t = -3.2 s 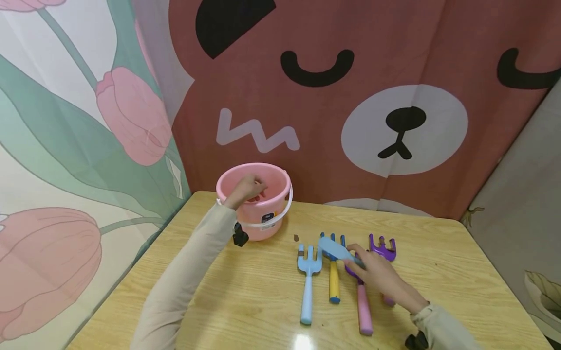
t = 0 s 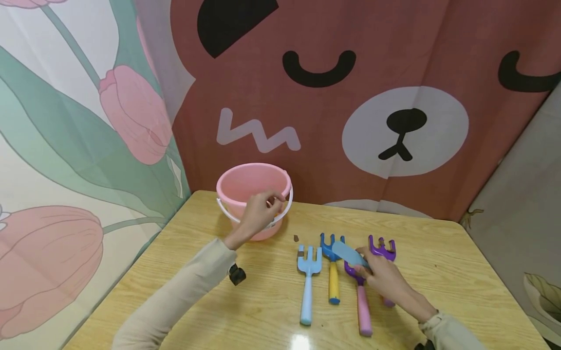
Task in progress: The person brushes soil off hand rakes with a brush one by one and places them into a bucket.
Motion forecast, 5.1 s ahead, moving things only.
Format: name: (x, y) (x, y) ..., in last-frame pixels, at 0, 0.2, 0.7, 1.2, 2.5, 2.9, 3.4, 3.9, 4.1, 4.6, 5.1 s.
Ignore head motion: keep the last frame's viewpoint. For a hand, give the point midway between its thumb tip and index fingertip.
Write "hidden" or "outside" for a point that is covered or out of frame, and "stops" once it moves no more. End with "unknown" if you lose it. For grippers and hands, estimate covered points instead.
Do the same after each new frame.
left hand: (284, 202) (285, 203) (290, 211) (294, 219) (293, 225) (291, 228) (293, 236) (299, 245) (299, 249) (299, 260) (300, 266)

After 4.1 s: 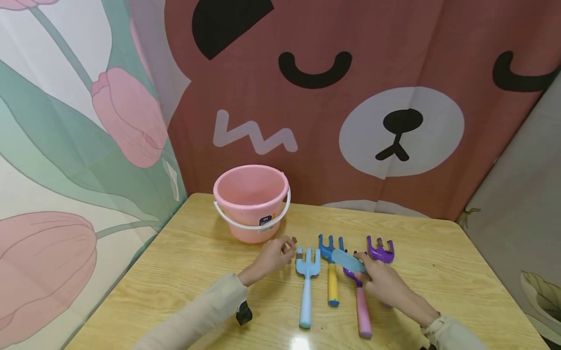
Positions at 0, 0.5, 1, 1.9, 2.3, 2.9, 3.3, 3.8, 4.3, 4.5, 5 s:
light blue hand rake: (307, 285) (307, 285) (307, 285) (307, 285) (307, 285) (308, 284) (307, 284) (302, 279) (298, 275) (297, 275) (292, 271)
left hand: (297, 251) (297, 262) (298, 269) (305, 287) (308, 291) (311, 293) (309, 292) (305, 286) (304, 282) (302, 281) (302, 277)

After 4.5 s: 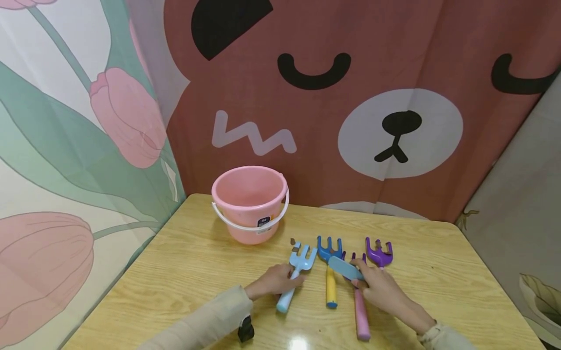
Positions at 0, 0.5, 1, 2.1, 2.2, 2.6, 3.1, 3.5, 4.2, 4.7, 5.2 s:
light blue hand rake: (295, 276) (290, 272) (287, 269) (288, 265) (288, 264) (288, 263) (290, 263) (293, 264) (296, 265) stops
blue cleaning brush: (350, 271) (350, 271) (350, 272) (348, 268) (347, 269) (343, 268) (339, 262) (335, 259) (330, 252) (333, 240) (333, 249)
left hand: (300, 283) (300, 278) (295, 267) (298, 271) (298, 270) (298, 270) (299, 270) (302, 272) (304, 273) stops
right hand: (354, 273) (354, 273) (354, 273) (354, 274) (353, 275) (348, 271) (347, 273) (342, 268) (335, 259) (341, 249) (339, 256)

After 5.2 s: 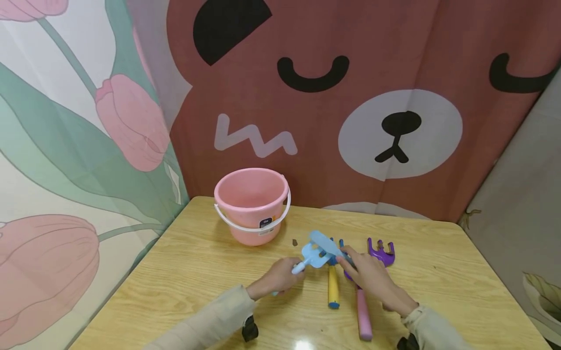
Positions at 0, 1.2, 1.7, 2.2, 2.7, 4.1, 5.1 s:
blue cleaning brush: (334, 249) (349, 243) (332, 254) (345, 239) (341, 245) (348, 245) (346, 247)
right hand: (340, 256) (355, 250) (338, 262) (352, 249) (349, 256) (357, 257) (355, 258)

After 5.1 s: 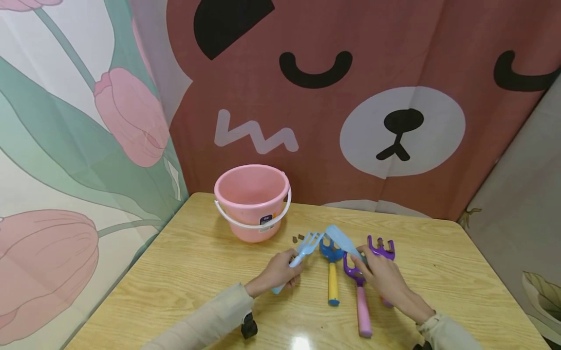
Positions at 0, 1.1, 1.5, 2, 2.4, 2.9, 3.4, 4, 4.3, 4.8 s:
blue cleaning brush: (347, 245) (343, 247) (341, 247) (340, 249) (339, 248) (335, 252) (330, 256) (333, 247) (328, 259) (330, 259)
right hand: (356, 256) (353, 258) (352, 259) (350, 260) (348, 258) (344, 261) (339, 265) (342, 258) (335, 266) (339, 269)

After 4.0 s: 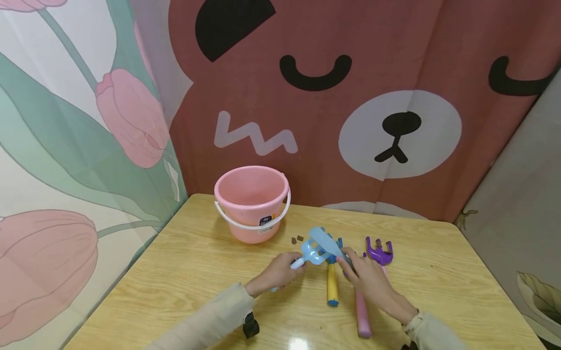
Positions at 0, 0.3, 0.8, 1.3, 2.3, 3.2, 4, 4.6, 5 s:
light blue hand rake: (300, 262) (300, 263) (295, 252) (288, 238) (275, 196) (262, 191) (257, 189) (258, 192) (259, 195)
blue cleaning brush: (332, 248) (327, 260) (329, 259) (331, 258) hidden (331, 263) (330, 265) stops
left hand: (308, 271) (308, 271) (304, 261) (297, 247) (284, 199) (269, 193) (259, 191) (263, 189) (260, 193)

